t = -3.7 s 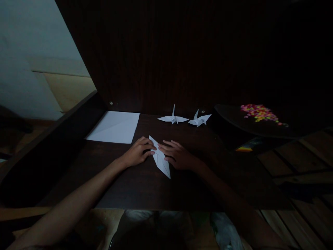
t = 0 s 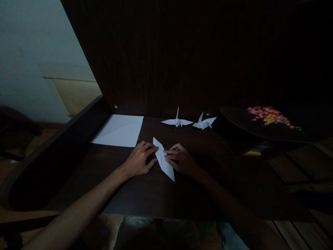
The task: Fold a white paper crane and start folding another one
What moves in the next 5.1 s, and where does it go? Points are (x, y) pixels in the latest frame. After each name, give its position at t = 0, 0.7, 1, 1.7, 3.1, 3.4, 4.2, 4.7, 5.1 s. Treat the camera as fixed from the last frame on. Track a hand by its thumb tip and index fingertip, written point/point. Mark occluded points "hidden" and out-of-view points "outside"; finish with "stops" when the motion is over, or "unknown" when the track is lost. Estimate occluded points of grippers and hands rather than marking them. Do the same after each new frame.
partly folded white paper crane: (163, 158) (162, 156) (164, 158) (163, 160) (166, 151) (166, 154) (165, 157) (164, 160) (163, 157)
left hand: (156, 159)/(160, 149) (158, 159)/(161, 159) (159, 155)/(160, 146) (162, 162)/(162, 154) (166, 156)/(158, 156) (166, 157)/(162, 158) (165, 157)/(162, 155) (166, 158)/(163, 159) (164, 153)/(156, 145)
right hand: (166, 160)/(162, 158) (163, 164)/(161, 162) (166, 158)/(166, 160) (165, 160)/(165, 161) (168, 153)/(168, 145) (167, 155)/(169, 153) (166, 155)/(170, 161) (165, 156)/(168, 163) (166, 154)/(168, 149)

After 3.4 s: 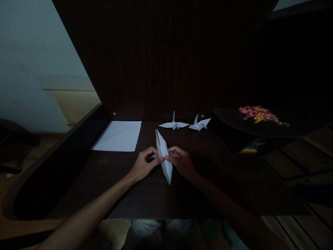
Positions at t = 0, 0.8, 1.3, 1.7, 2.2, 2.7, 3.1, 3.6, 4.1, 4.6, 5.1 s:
left hand: (165, 158)/(161, 159) (164, 158)/(161, 157) (165, 159)/(162, 161) (162, 155)/(155, 148) (156, 161)/(161, 151) (160, 161)/(161, 151) (161, 160)/(162, 154) (162, 162)/(163, 157) (161, 163)/(165, 157) (158, 170)/(167, 162) (158, 162)/(163, 149)
right hand: (165, 157)/(167, 155) (164, 157)/(168, 162) (164, 158)/(167, 165) (165, 155)/(166, 151) (169, 155)/(164, 154) (168, 159)/(165, 154) (168, 160)/(165, 156) (167, 161)/(164, 157) (167, 160)/(163, 159) (168, 169)/(163, 166) (168, 163)/(161, 158)

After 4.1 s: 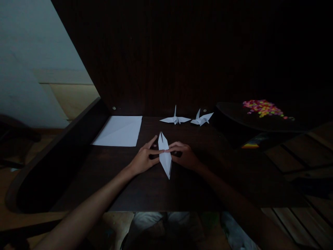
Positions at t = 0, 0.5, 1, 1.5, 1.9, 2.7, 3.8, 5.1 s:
left hand: (163, 158)/(166, 152) (159, 165)/(168, 157) (159, 157)/(165, 144) (161, 153)/(161, 150) (161, 152)/(160, 153) (160, 148)/(159, 141) (160, 148)/(164, 142) (158, 148)/(157, 150)
right hand: (168, 155)/(165, 154) (170, 164)/(164, 161) (169, 158)/(163, 153) (166, 151)/(165, 146) (164, 149)/(164, 146) (164, 149)/(164, 139) (164, 149)/(161, 149) (165, 149)/(163, 147)

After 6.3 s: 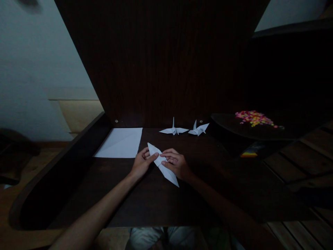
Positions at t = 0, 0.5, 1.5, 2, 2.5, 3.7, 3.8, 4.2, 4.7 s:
partly folded white paper crane: (162, 164) (163, 166) (169, 169) (168, 170) (169, 154) (164, 162) (164, 162) (165, 165) (165, 168)
left hand: (160, 154)/(156, 150) (159, 153)/(157, 155) (158, 156)/(155, 153) (156, 154)/(153, 153) (164, 169)/(165, 156) (164, 161)/(161, 159) (163, 162)/(160, 159) (162, 162)/(164, 157) (158, 161)/(162, 159)
right hand: (162, 163)/(160, 157) (162, 165)/(163, 160) (165, 168)/(164, 162) (165, 173)/(163, 168) (175, 147)/(165, 156) (165, 163)/(167, 160) (166, 161)/(168, 162) (168, 161)/(165, 162) (170, 159)/(165, 162)

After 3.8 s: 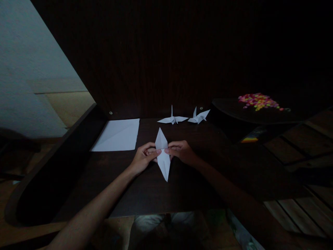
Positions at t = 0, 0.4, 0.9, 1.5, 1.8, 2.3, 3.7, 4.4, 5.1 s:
partly folded white paper crane: (163, 153) (164, 156) (164, 159) (161, 152) (161, 150) (163, 152) (166, 145) (161, 142) (159, 142)
left hand: (162, 152)/(159, 150) (160, 153)/(163, 148) (157, 153)/(161, 150) (158, 149)/(158, 144) (158, 151)/(153, 139) (164, 155)/(158, 155) (161, 154)/(160, 146) (162, 155)/(157, 150) (161, 152)/(158, 149)
right hand: (165, 152)/(167, 152) (166, 152)/(164, 152) (169, 150)/(164, 153) (163, 159)/(158, 144) (164, 155)/(161, 141) (164, 155)/(161, 149) (174, 138)/(169, 137) (162, 157)/(166, 151) (164, 152)/(164, 148)

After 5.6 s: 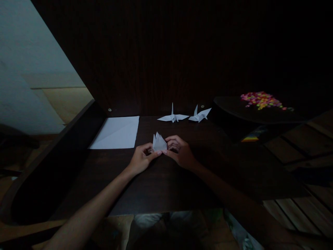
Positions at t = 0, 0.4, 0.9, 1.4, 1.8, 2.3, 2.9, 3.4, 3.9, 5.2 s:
left hand: (163, 153)/(160, 152) (163, 154)/(159, 157) (163, 151)/(159, 151) (162, 150)/(158, 145) (163, 155)/(155, 134) (163, 153)/(156, 139) (163, 155)/(158, 139) (163, 155)/(158, 137) (163, 155)/(157, 139) (162, 153)/(160, 147)
right hand: (163, 152)/(166, 142) (162, 152)/(166, 150) (162, 152)/(164, 150) (161, 151)/(165, 145) (164, 149)/(165, 138) (168, 144)/(166, 138) (165, 150)/(165, 142) (167, 149)/(167, 150) (163, 151)/(165, 152) (164, 153)/(165, 149)

